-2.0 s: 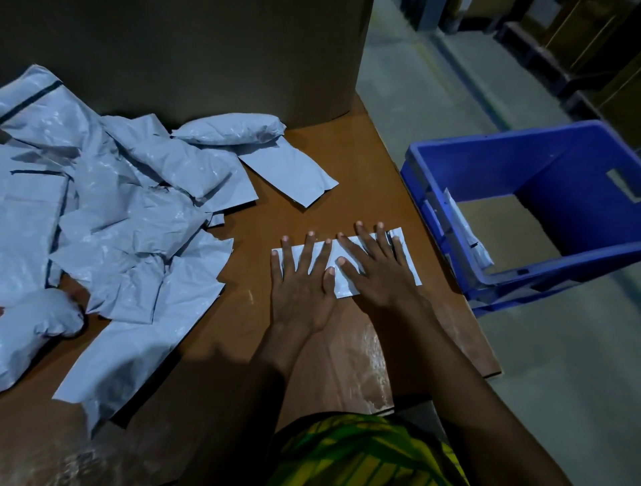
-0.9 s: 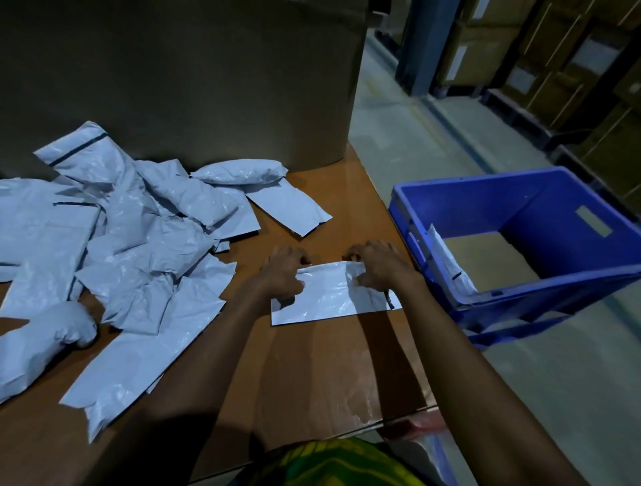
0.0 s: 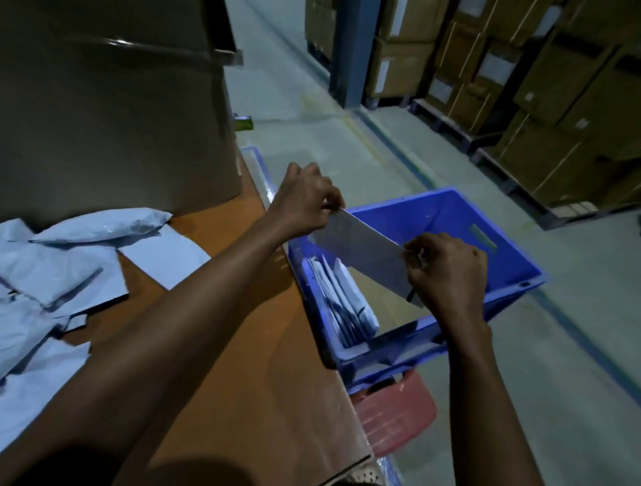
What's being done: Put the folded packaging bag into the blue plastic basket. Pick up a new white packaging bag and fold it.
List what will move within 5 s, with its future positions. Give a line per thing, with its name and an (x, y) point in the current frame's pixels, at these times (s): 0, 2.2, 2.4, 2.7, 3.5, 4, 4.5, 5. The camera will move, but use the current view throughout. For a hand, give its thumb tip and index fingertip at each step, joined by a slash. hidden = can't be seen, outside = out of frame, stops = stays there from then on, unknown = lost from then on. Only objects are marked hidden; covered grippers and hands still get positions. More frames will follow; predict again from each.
flat white packaging bag: (367, 252) hidden (368, 306) (366, 308) (358, 293) stops
flat white packaging bag with black stripe: (166, 255) (166, 255) (166, 255) (166, 255) (166, 255) (166, 255) (169, 257) (194, 256)

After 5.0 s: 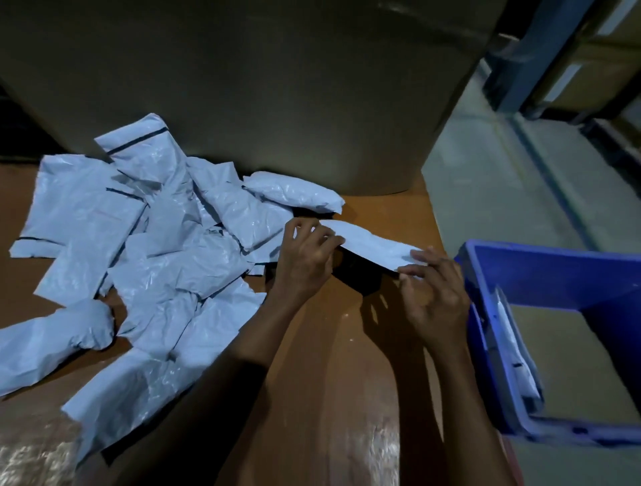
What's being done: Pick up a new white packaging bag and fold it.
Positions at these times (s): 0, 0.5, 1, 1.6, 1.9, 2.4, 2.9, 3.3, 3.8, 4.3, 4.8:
flat white packaging bag with black stripe: (369, 246) (364, 324) (368, 321) (363, 328) stops
left hand: (320, 245)/(334, 238) (340, 369)/(353, 353) (358, 330)/(360, 296) (359, 343)/(358, 305) (361, 339)/(358, 302) (362, 336)/(359, 300) (356, 317)/(352, 283) (357, 319)/(352, 286) (357, 321)/(352, 287) (352, 325)/(339, 289) (343, 351)/(341, 333)
right hand: (409, 277)/(407, 270) (427, 370)/(411, 364) (373, 324)/(389, 292) (371, 336)/(386, 305) (371, 331)/(384, 300) (372, 310)/(381, 284) (375, 317)/(385, 289) (373, 314)/(383, 286) (376, 321)/(382, 290) (371, 322)/(381, 290) (374, 348)/(378, 331)

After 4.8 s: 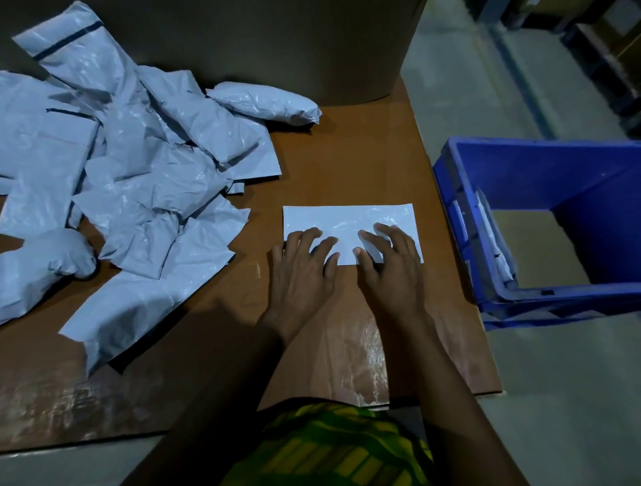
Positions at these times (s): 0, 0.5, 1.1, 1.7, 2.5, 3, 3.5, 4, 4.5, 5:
flat white packaging bag with black stripe: (352, 234) (351, 234) (349, 233) (351, 232) (346, 235) (347, 236) (360, 245) (354, 254) stops
left hand: (333, 254)/(330, 240) (301, 261)/(306, 250) (340, 242)/(337, 208) (345, 242)/(339, 211) (325, 258)/(321, 248) (333, 271)/(329, 255) (323, 210)/(315, 191) (341, 259)/(335, 224) (341, 260)/(338, 228) (329, 242)/(333, 209)
right hand: (363, 248)/(365, 234) (344, 247)/(343, 237) (363, 233)/(368, 206) (377, 233)/(384, 213) (372, 264)/(371, 251) (394, 265)/(388, 258) (416, 196)/(413, 197) (363, 259)/(363, 230) (359, 258)/(363, 230) (400, 254)/(387, 218)

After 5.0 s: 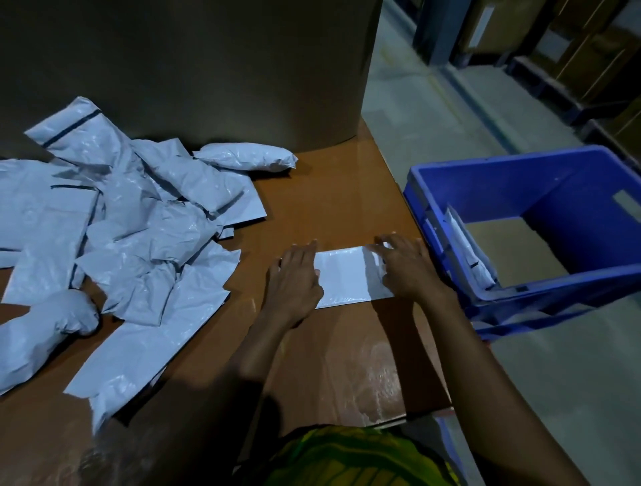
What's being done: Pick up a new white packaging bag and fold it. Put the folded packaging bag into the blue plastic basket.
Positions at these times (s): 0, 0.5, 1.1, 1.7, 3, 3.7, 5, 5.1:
flat white packaging bag with black stripe: (346, 276) (344, 279) (498, 199) (512, 238) (476, 252) stops
puffy white packaging bag: (246, 156) (246, 156) (246, 156) (246, 156) (246, 156) (246, 156) (307, 153) (328, 167)
left hand: (316, 270)/(316, 240) (314, 268)/(313, 256) (442, 154)/(453, 152) (469, 207)/(486, 207) (493, 211)/(490, 209) (341, 214)/(351, 208) (250, 166)/(269, 150) (267, 182)/(290, 166)
right hand: (385, 273)/(367, 241) (382, 266)/(377, 246) (559, 199)/(559, 187) (549, 253)/(553, 248) (518, 227)/(510, 230) (394, 206)/(381, 200) (355, 171)/(348, 145) (378, 185)/(376, 157)

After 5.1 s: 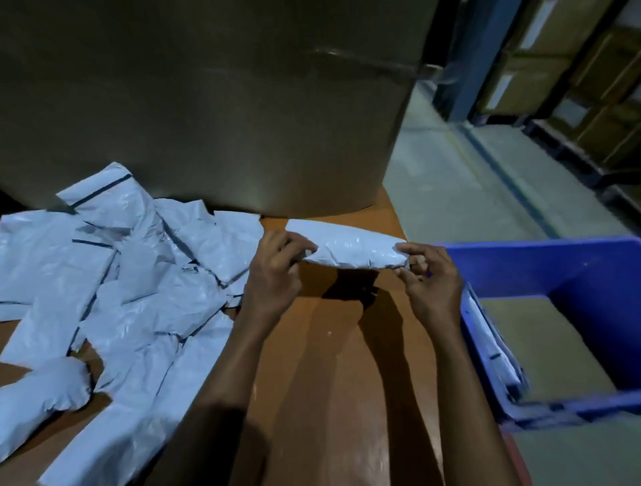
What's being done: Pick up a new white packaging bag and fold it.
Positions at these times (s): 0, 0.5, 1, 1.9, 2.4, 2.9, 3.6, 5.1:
puffy white packaging bag: (347, 246) (361, 331) (359, 333) (360, 327) (356, 329) (355, 324) (348, 324) (354, 321)
left hand: (283, 261)/(308, 247) (306, 363)/(333, 345) (353, 337)/(345, 302) (353, 322)/(344, 295) (320, 326)/(311, 299) (304, 326)/(289, 303) (354, 343)/(359, 331) (301, 351)/(320, 337)
right hand: (398, 272)/(398, 247) (418, 368)/(415, 330) (366, 332)/(374, 303) (365, 319)/(373, 293) (363, 322)/(371, 296) (328, 330)/(326, 303) (386, 321)/(385, 319) (341, 318)/(337, 313)

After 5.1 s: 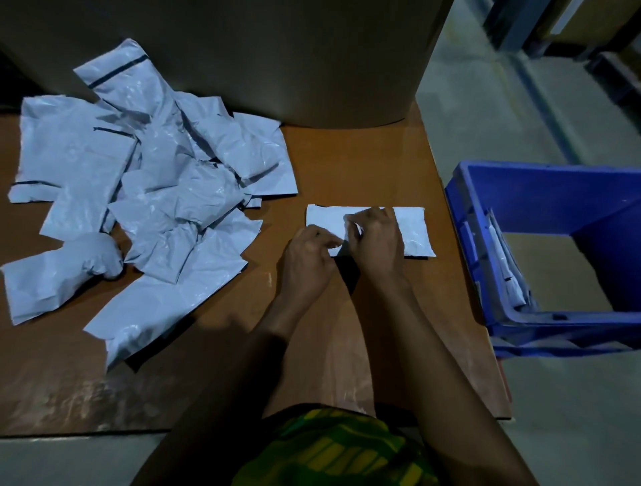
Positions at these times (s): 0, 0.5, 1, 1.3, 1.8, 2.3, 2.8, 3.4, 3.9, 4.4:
puffy white packaging bag: (369, 230) (367, 231) (366, 229) (365, 229) (369, 223) (371, 257) stops
left hand: (315, 251)/(333, 240) (358, 232)/(356, 205) (359, 230)/(358, 204) (361, 232)/(359, 205) (319, 238)/(321, 209) (328, 239)/(319, 226) (362, 260)/(356, 229) (363, 258)/(357, 227) (387, 269)/(386, 267) (383, 288)/(383, 270)
right hand: (356, 224)/(353, 220) (376, 221)/(379, 205) (371, 217)/(373, 198) (372, 220)/(380, 197) (422, 235)/(419, 221) (417, 235)/(420, 229) (385, 258)/(395, 234) (384, 255)/(395, 232) (418, 284)/(417, 272) (402, 257)/(400, 253)

